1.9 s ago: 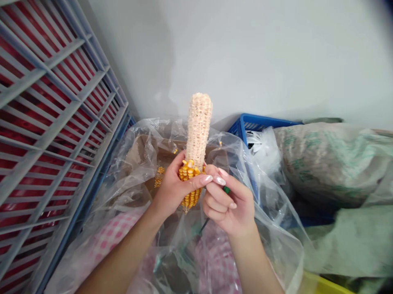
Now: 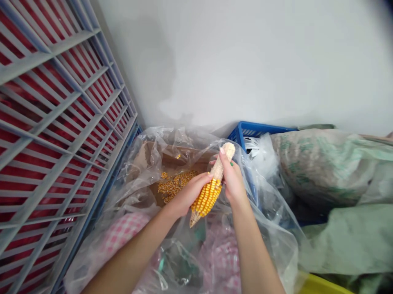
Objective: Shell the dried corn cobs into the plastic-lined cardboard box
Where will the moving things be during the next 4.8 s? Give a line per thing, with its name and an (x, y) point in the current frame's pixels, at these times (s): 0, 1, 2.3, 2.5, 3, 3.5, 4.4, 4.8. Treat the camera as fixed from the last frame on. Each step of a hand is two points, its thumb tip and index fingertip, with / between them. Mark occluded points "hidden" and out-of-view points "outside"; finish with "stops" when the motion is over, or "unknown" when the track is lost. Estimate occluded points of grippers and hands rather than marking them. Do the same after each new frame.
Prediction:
left hand: (215, 176)/(218, 178) (206, 170)/(215, 175) (213, 177)/(214, 180) (213, 177)/(215, 179) (219, 184)/(217, 179) (219, 184)/(213, 181) (218, 182)/(218, 178) (221, 188)/(220, 177)

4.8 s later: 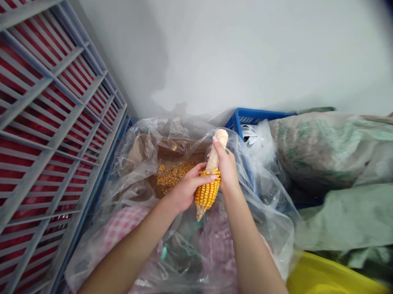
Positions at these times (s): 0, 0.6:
left hand: (216, 178)/(215, 167) (211, 169)/(215, 163)

